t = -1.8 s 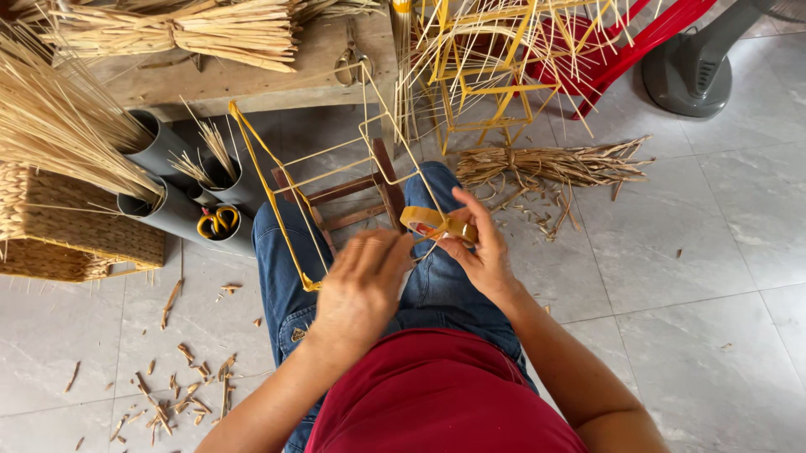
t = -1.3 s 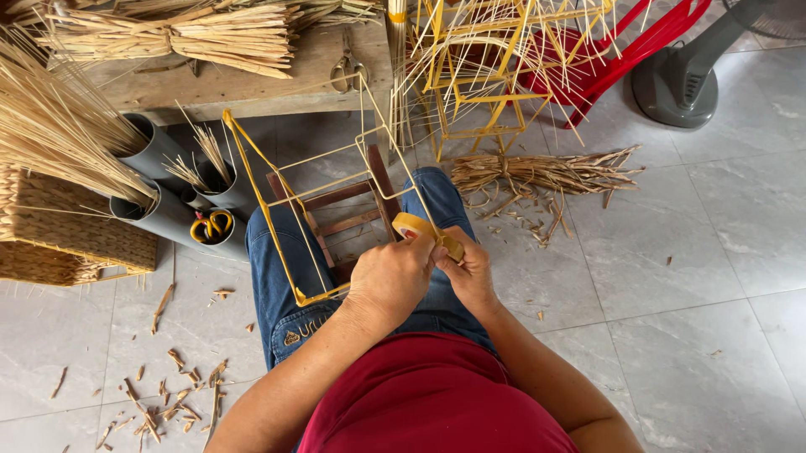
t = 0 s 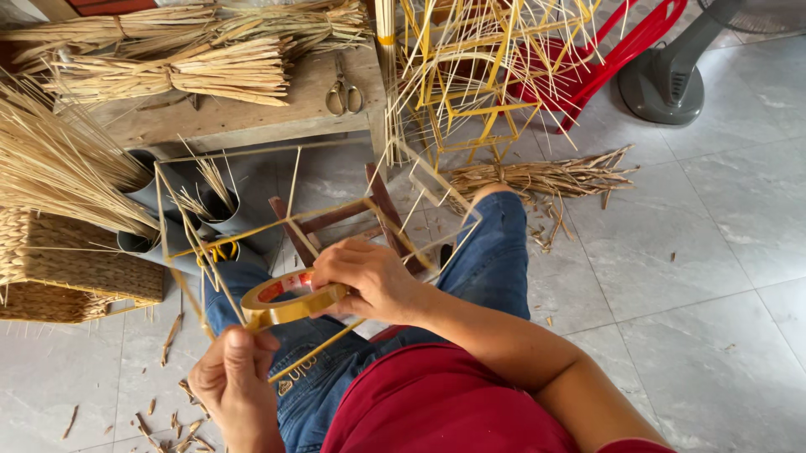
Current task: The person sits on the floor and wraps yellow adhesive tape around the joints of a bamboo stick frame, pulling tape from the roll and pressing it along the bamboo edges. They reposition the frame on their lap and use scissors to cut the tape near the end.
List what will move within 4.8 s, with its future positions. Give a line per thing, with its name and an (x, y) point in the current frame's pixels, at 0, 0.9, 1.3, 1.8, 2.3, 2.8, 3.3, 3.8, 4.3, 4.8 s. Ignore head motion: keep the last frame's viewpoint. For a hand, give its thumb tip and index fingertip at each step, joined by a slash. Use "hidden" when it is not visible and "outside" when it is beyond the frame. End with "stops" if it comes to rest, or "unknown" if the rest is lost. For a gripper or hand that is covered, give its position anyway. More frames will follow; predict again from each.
box-shaped stick frame with yellow tape: (315, 245) (363, 223) (364, 223) (365, 220) (369, 205) (356, 197) (371, 205) (372, 204) (369, 201) (362, 203)
roll of yellow tape: (293, 297) (285, 301) (296, 297) (297, 284) (304, 257) (368, 225) (534, 161) (526, 167) (495, 173) (495, 173)
left hand: (235, 332)/(265, 343) (240, 312)/(264, 325) (248, 305)/(275, 311) (252, 285)/(276, 299) (266, 273)/(264, 271) (279, 289)/(278, 285) (268, 299)/(263, 297) (264, 301)/(259, 300) (271, 295)/(266, 293) (292, 283)/(289, 278)
right hand: (317, 315)/(317, 284) (308, 315)/(306, 296) (321, 314)/(317, 293) (313, 297)/(318, 276) (314, 272)/(321, 251) (365, 238)/(371, 227) (530, 176)/(536, 163) (508, 174)/(519, 173) (400, 226)/(391, 217) (316, 278)/(324, 270)

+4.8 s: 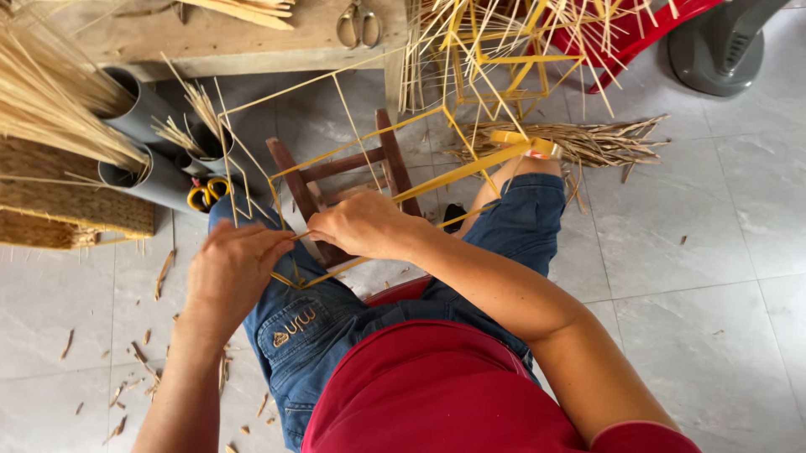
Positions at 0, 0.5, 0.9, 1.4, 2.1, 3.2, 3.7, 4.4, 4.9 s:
box-shaped stick frame with yellow tape: (371, 161) (372, 170) (371, 177) (369, 177) (394, 184) (400, 241) (385, 243) (393, 240) (385, 250)
roll of yellow tape: (525, 143) (525, 143) (525, 143) (510, 144) (537, 182) (369, 300) (598, 276) (571, 222) (459, 277)
left hand: (290, 245)/(287, 239) (334, 232)/(325, 227) (428, 182)/(431, 169) (509, 156)/(511, 139) (547, 204)/(524, 207) (305, 298)/(303, 281) (306, 318)/(301, 302) (292, 301)/(284, 302) (299, 299)/(303, 287)
right hand: (316, 239)/(324, 231) (423, 196)/(417, 181) (460, 178)/(458, 152) (514, 155)/(533, 123) (541, 196)/(552, 178) (381, 331)/(408, 297) (600, 327)/(627, 280) (556, 232)/(577, 217) (465, 265)/(463, 246)

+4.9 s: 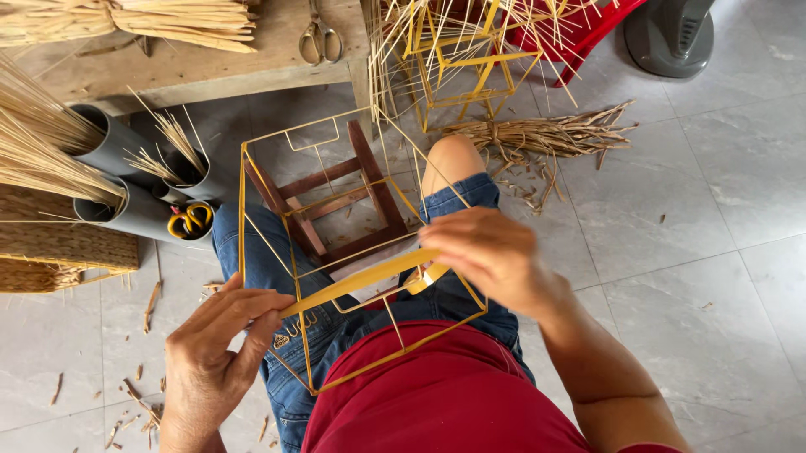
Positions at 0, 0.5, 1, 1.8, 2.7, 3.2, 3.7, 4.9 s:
box-shaped stick frame with yellow tape: (356, 252) (361, 249) (362, 245) (361, 237) (328, 232) (380, 247) (361, 219) (347, 213)
roll of yellow tape: (431, 271) (431, 271) (431, 271) (486, 231) (413, 272) (322, 236) (278, 261) (542, 134)
left hand: (277, 309)/(280, 298) (328, 291)/(318, 282) (357, 282)/(350, 273) (472, 237)/(472, 228) (369, 337)/(375, 311) (252, 281)/(245, 266) (227, 281)/(222, 265) (201, 283)/(201, 283)
right hand: (436, 258)/(431, 239) (354, 287)/(334, 271) (387, 272)/(376, 259) (475, 248)/(471, 215) (409, 244)/(421, 217) (346, 224)/(367, 197) (300, 252)/(309, 235) (535, 141)/(540, 132)

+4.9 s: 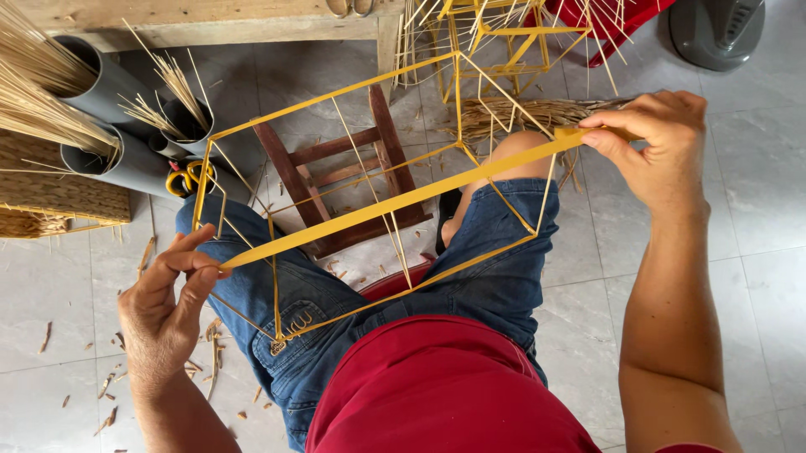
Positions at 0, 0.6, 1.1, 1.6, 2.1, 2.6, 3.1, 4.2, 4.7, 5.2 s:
box-shaped stick frame with yellow tape: (378, 201) (378, 202) (380, 194) (379, 193) (375, 196) (366, 210) (352, 204) (375, 209) (363, 209) (362, 223)
roll of yellow tape: (598, 133) (591, 133) (590, 135) (651, 133) (595, 133) (490, 184) (490, 184) (522, 163) (532, 167) (544, 171)
left hand: (214, 265)/(214, 265) (214, 266)/(217, 264) (221, 266)/(223, 268) (220, 265)/(223, 270) (214, 268)/(217, 268) (209, 273)/(221, 264) (273, 243)/(274, 235) (416, 202)/(423, 181) (520, 159)/(513, 157) (543, 187)/(511, 193)
right hand: (587, 139)/(595, 130) (577, 135)/(585, 126) (577, 133)/(586, 122) (647, 145)/(654, 124) (586, 131)/(590, 124) (506, 147)/(497, 135) (294, 246)/(314, 242) (501, 162)/(504, 126) (550, 136)/(528, 103) (539, 176)/(542, 157)

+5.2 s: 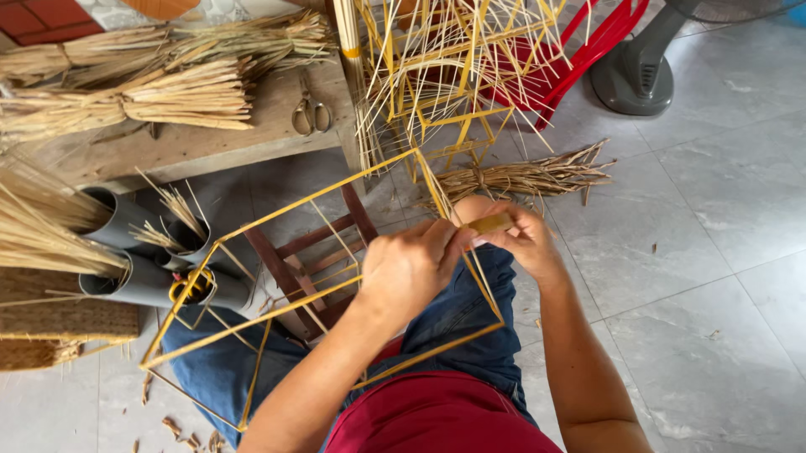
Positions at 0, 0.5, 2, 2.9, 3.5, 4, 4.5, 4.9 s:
box-shaped stick frame with yellow tape: (327, 296) (377, 342) (370, 303) (365, 286) (358, 292) (364, 288) stops
roll of yellow tape: (486, 225) (516, 327) (392, 350) (414, 338) (346, 364) stops
left hand: (468, 238)/(444, 248) (438, 378)/(425, 336) (301, 381)/(311, 368) (329, 374)/(318, 337) (364, 389)/(306, 337) (367, 382)/(315, 332) (370, 377)/(318, 323) (371, 375)/(320, 323)
right hand: (480, 230)/(480, 214) (511, 302)/(521, 293) (410, 335)/(424, 314) (426, 350)/(441, 305) (339, 358)/(313, 350) (349, 349)/(316, 353) (342, 351)/(320, 356) (338, 354)/(314, 355)

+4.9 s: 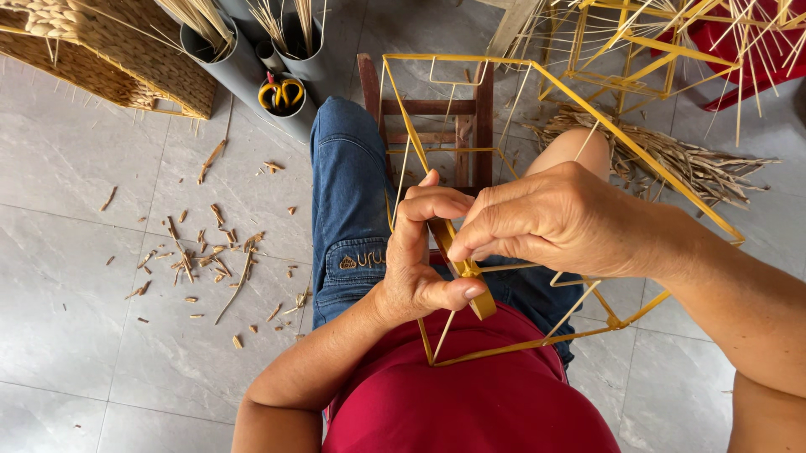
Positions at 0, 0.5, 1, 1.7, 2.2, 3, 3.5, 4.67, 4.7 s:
box-shaped stick frame with yellow tape: (535, 204) (534, 208) (536, 212) (533, 231) (523, 226) (526, 226) (525, 226) (464, 196) (464, 195)
roll of yellow tape: (463, 268) (462, 270) (448, 284) (633, 334) (778, 242) (710, 225) (732, 233) (611, 228) (615, 229)
left hand: (483, 292)/(451, 213) (478, 287)/(446, 204) (458, 264)/(466, 250) (457, 282)/(443, 260) (433, 263)/(427, 257) (429, 254)/(441, 242) (520, 243)/(495, 246) (567, 226)/(569, 218) (571, 226)/(571, 219)
right hand: (479, 262)/(457, 251) (464, 262)/(457, 250) (465, 319)/(471, 268) (678, 434)/(656, 355) (748, 255)/(774, 237) (705, 225)/(721, 206) (528, 242)/(527, 227) (602, 235)/(615, 209) (604, 238)/(617, 210)

